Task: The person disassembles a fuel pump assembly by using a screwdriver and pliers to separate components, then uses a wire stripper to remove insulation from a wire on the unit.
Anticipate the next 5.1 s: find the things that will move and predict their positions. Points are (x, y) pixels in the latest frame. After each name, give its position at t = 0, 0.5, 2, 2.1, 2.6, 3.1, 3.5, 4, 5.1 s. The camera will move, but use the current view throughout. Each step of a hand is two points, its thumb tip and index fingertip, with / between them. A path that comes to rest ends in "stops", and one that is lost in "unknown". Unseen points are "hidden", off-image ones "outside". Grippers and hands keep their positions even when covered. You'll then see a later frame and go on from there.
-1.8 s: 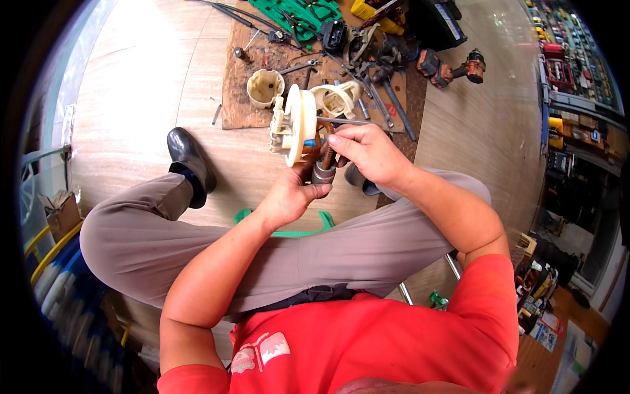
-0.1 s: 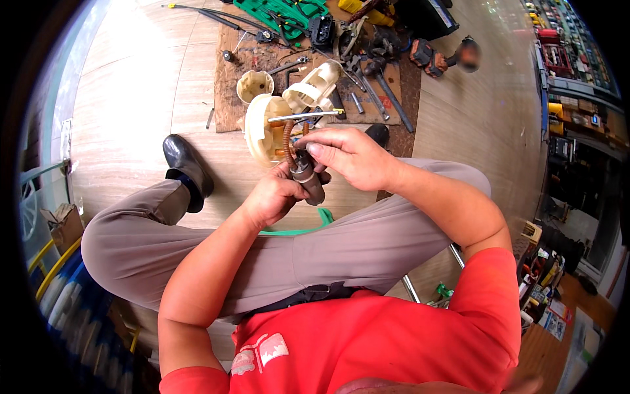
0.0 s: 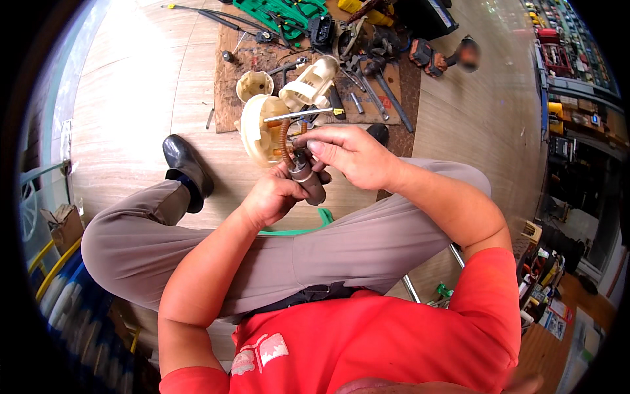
metal cylindrical fuel pump motor: (308, 180) (301, 174) (266, 143) (267, 143) (265, 142) (267, 150) (267, 150) (277, 155) (273, 137)
cream round pump flange with metal rods: (263, 129) (258, 126) (224, 89) (226, 88) (237, 95) (254, 106) (251, 119) (267, 99) (251, 97)
white plastic filter housing: (310, 85) (305, 84) (281, 55) (286, 54) (293, 75) (307, 107) (295, 113) (325, 80) (297, 92)
blue-handled screwdriver: hidden hidden (352, 66) (379, 65) (346, 140) (346, 145) (394, 84) hidden hidden
yellow and black utility knife: (336, 101) (336, 101) (336, 101) (336, 101) (336, 101) (336, 101) (336, 101) (336, 101) (353, 78)
left hand: (300, 195)/(320, 161) (295, 189)/(309, 154) (282, 138)/(278, 122) (284, 134)/(279, 124) (287, 134)/(277, 139) (280, 137)/(273, 151) (287, 144)/(276, 150) (296, 160)/(286, 149) (292, 146)/(278, 140)
right hand: (311, 147)/(297, 147) (333, 113)/(312, 109) (357, 85)/(365, 79) (382, 93)/(386, 83) (371, 154)/(358, 133) (349, 162)/(341, 147) (388, 99)/(389, 98) (349, 102)/(354, 94) (358, 97)/(344, 77)

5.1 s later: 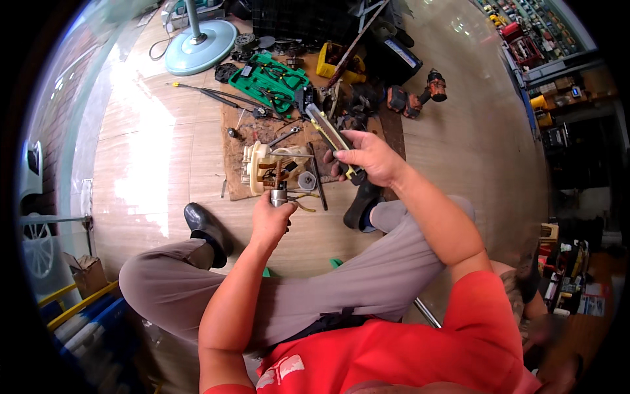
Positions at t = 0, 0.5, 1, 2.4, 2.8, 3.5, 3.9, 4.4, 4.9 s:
metal cylindrical fuel pump motor: (280, 198) (276, 198) (275, 196) (277, 188) (275, 189) (273, 188) (294, 196) (291, 194) (251, 171)
cream round pump flange with metal rods: (258, 167) (252, 165) (256, 164) (259, 158) (256, 160) (284, 108) stops
white plastic filter housing: (292, 160) (285, 153) (286, 157) (288, 159) (287, 158) (303, 128) stops
yellow and black utility knife: (334, 141) (326, 164) (319, 175) (315, 179) (309, 178) (339, 135) (341, 132) (323, 143) (294, 178)
left hand: (296, 203)/(284, 200) (294, 204)/(283, 197) (292, 204)/(280, 202) (286, 196)/(276, 190) (282, 196)/(271, 191) (287, 189)/(273, 174) (315, 203)/(297, 189) (318, 198)/(293, 180) (276, 168)/(259, 160)
right hand: (337, 156)/(325, 142) (336, 172)/(329, 169) (332, 193)/(327, 172) (321, 194)/(320, 180) (320, 189)/(321, 176) (338, 147)/(335, 153) (348, 124)/(335, 134) (332, 135)/(313, 147) (303, 177)/(284, 190)

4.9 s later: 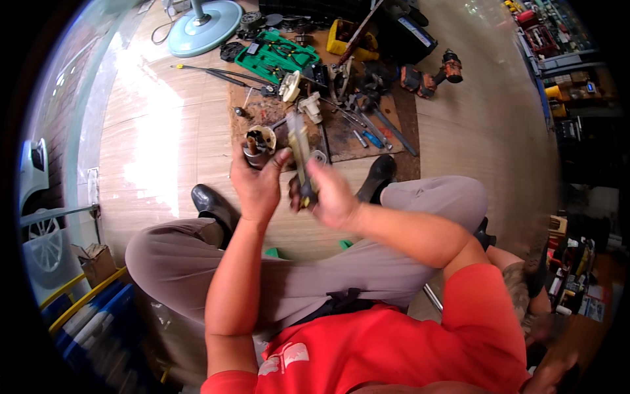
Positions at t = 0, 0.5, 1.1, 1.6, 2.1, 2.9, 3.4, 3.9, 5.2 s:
metal cylindrical fuel pump motor: (256, 153) (258, 164) (258, 164) (249, 155) (230, 157) (236, 157) (233, 158) (240, 160) (252, 159)
yellow and black utility knife: (301, 160) (307, 137) (280, 159) (267, 147) (247, 143) (254, 145) (250, 145) (258, 146) (264, 142)
left hand: (282, 149)/(264, 141) (271, 158)/(268, 157) (273, 164)/(283, 149) (263, 155)/(267, 139) (230, 144)/(243, 128) (233, 145)/(249, 129) (232, 145)/(248, 128) (239, 149)/(250, 137) (260, 141)/(260, 134)
right hand: (311, 158)/(291, 171) (320, 131)/(302, 146) (296, 153)/(282, 186) (293, 161)/(293, 178) (285, 192)/(279, 178) (288, 185)/(284, 179) (290, 182)/(285, 177) (289, 183)/(285, 167) (295, 172)/(286, 146)

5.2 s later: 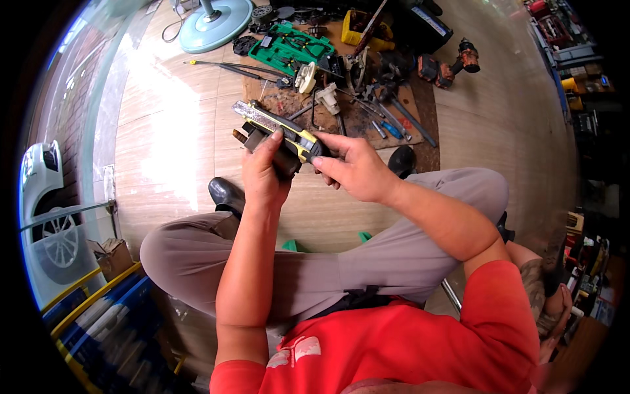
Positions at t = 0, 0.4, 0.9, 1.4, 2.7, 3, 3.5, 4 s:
metal cylindrical fuel pump motor: (270, 150) (269, 147) (300, 156) (299, 161) (299, 173) (294, 171) (296, 174) (289, 180)
yellow and black utility knife: (282, 132) (286, 134) (324, 149) (339, 133) (344, 159) (337, 158) (337, 158) (328, 163)
left hand: (277, 131)/(277, 124) (284, 133)/(284, 125) (324, 160)/(315, 151) (317, 165)/(309, 159) (316, 176)/(300, 175) (316, 172)/(294, 178) (319, 182)/(294, 182) (298, 193)/(285, 187)
right hand: (314, 162)/(304, 136) (316, 167)/(303, 144) (326, 146)/(320, 151) (347, 143)/(334, 138) (370, 163)/(362, 150) (367, 155)/(349, 149) (363, 152)/(354, 145) (352, 157)/(352, 156)

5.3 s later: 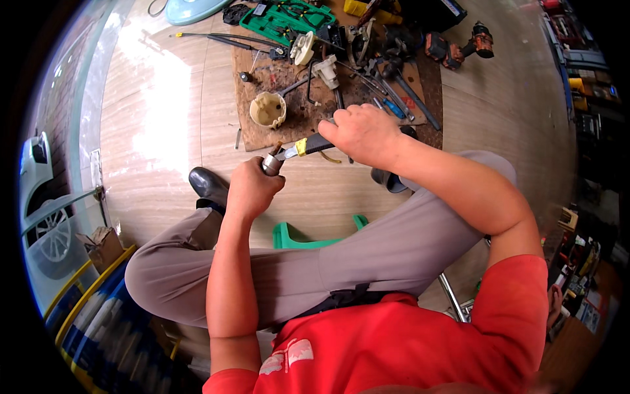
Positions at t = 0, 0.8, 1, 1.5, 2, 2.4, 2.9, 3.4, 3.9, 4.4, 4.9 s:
metal cylindrical fuel pump motor: (272, 164) (269, 167) (272, 167) (271, 167) (272, 171) (272, 170) (278, 176) (277, 167) (273, 165) (270, 165) (275, 166)
yellow and black utility knife: (315, 144) (317, 143) (316, 144) (313, 142) (318, 138) (317, 142) (345, 81) (323, 142) (318, 142) (324, 128) (321, 143)
left hand: (279, 179)/(268, 176) (282, 184)/(272, 182) (284, 184)/(273, 183) (281, 184)/(272, 183) (285, 187)/(276, 185) (287, 187)/(276, 185) (290, 194)/(280, 190) (285, 183)/(271, 179) (278, 180)/(268, 176) (277, 182)/(268, 180) (282, 182)/(271, 179)
right hand: (341, 133)/(338, 131) (342, 131)/(341, 131) (342, 133)/(340, 131) (340, 130)/(336, 129) (343, 131)/(342, 124) (342, 130)/(342, 130) (364, 97)/(365, 86) (346, 135)/(345, 129) (343, 131)/(339, 128) (348, 123)/(346, 115) (345, 135)/(342, 131)

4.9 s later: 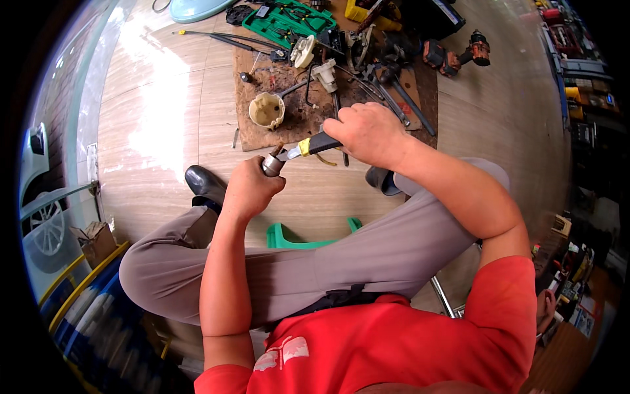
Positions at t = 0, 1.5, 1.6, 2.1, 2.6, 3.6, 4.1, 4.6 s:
metal cylindrical fuel pump motor: (273, 164) (287, 177) (276, 167) (282, 171) (279, 163) (281, 159) (280, 164) (284, 166)
yellow and black utility knife: (319, 143) (349, 89) (354, 83) (334, 115) (331, 135) (334, 130) (347, 101) (359, 88)
left hand: (279, 180)/(269, 178) (293, 195)/(282, 190) (290, 187)/(279, 183) (303, 193)/(297, 170) (300, 178)/(291, 157) (297, 172)/(280, 155) (289, 181)/(279, 162) (303, 183)/(296, 163)
right hand: (342, 136)/(340, 131) (370, 101)/(371, 92) (369, 100)/(371, 87) (352, 122)/(352, 106) (351, 137)/(349, 123) (359, 126)/(356, 119) (373, 103)/(375, 96) (371, 99)/(378, 88)

